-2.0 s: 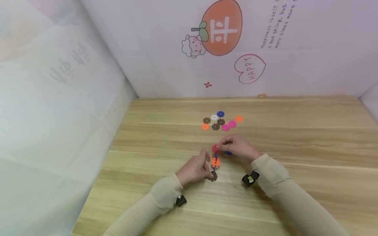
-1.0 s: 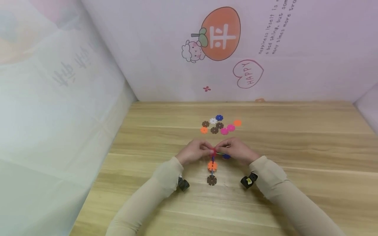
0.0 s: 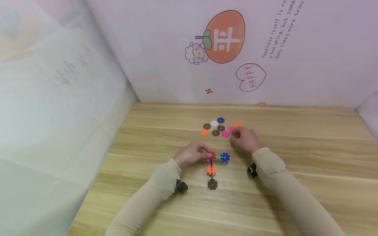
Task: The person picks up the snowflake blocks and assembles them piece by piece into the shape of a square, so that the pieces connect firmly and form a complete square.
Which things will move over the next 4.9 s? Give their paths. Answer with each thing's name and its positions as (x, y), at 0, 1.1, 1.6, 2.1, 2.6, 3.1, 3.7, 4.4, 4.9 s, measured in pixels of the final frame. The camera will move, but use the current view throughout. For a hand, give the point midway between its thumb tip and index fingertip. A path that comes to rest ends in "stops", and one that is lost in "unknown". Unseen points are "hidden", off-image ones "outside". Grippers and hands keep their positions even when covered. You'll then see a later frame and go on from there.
pink snowflake block: (226, 134) (233, 147) (236, 155) (236, 157) (234, 158) (233, 156) stops
orange snowflake block: (239, 125) (239, 125) (239, 125) (239, 125) (239, 125) (239, 125) (239, 125) (240, 132) (245, 150)
right hand: (235, 136) (236, 149) (239, 159) (239, 161) (237, 161) (239, 159) (250, 129) (243, 133) (248, 149)

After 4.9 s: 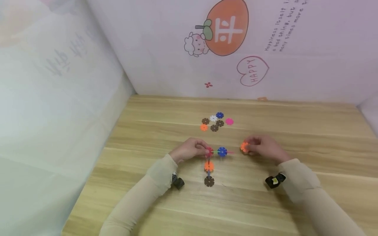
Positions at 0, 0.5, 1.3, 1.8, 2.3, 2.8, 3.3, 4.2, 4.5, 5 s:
orange snowflake block: (245, 147) (241, 156) (238, 156) (234, 154) (238, 154) stops
brown snowflake block: (209, 182) (209, 182) (209, 183) (219, 183) stops
right hand: (248, 146) (245, 153) (241, 154) (237, 152) (241, 153) (240, 151) (239, 151) (241, 150) stops

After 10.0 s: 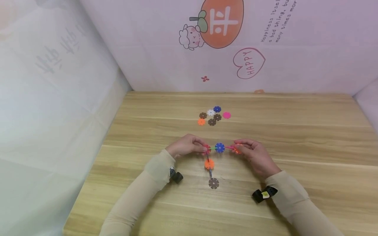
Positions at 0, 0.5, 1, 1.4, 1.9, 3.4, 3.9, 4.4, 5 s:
multicolored snowflake block assembly: (211, 154) (212, 155) (212, 156) (211, 156) (212, 158) (209, 162) stops
pink snowflake block: (229, 148) (230, 149) (230, 148) (230, 149) (231, 150) (224, 150) (221, 150) stops
orange snowflake block: (236, 149) (237, 149) (236, 148) (236, 149) (237, 148) (228, 145) (223, 145) stops
left hand: (211, 150) (212, 150) (212, 152) (212, 152) (213, 153) (225, 149) stops
right hand: (238, 144) (237, 145) (236, 145) (235, 146) (236, 146) (229, 144) (224, 143) stops

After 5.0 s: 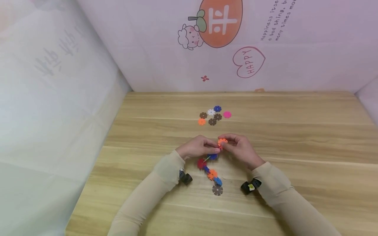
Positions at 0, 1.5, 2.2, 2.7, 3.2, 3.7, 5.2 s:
pink snowflake block: (220, 149) hidden hidden hidden (207, 146) (203, 145) (207, 151)
orange snowflake block: (222, 143) (221, 146) (220, 145) (211, 141) (207, 138) (205, 139) (208, 144)
brown snowflake block: (217, 190) (217, 190) (217, 190) (217, 190) (215, 184) (225, 169) (212, 147)
left hand: (225, 151) (223, 152) (224, 152) (214, 145) (212, 141) (208, 140) (212, 144)
right hand: (223, 141) (224, 144) (222, 144) (225, 159) (225, 176) (231, 169) (219, 147)

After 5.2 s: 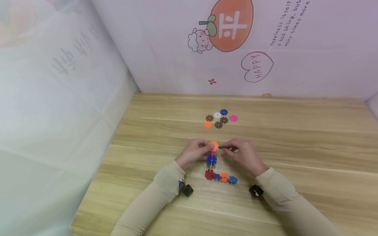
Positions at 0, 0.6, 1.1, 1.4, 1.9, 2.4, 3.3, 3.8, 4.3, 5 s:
orange snowflake block: (214, 146) (216, 147) (211, 145) (209, 145) (208, 145) (210, 146) (209, 146) (210, 147) (208, 147) (205, 148)
pink snowflake block: (233, 119) (233, 119) (233, 119) (233, 119) (233, 119) (237, 129) (227, 148) (225, 151) (223, 150) (219, 150)
left hand: (218, 147) (220, 149) (216, 146) (219, 148) (221, 150) (223, 150) (224, 149) (225, 150) (224, 150) (220, 150)
right hand: (226, 150) (226, 151) (233, 142) (242, 129) (236, 118) (238, 132) (229, 149) (227, 151) (225, 151) (235, 135)

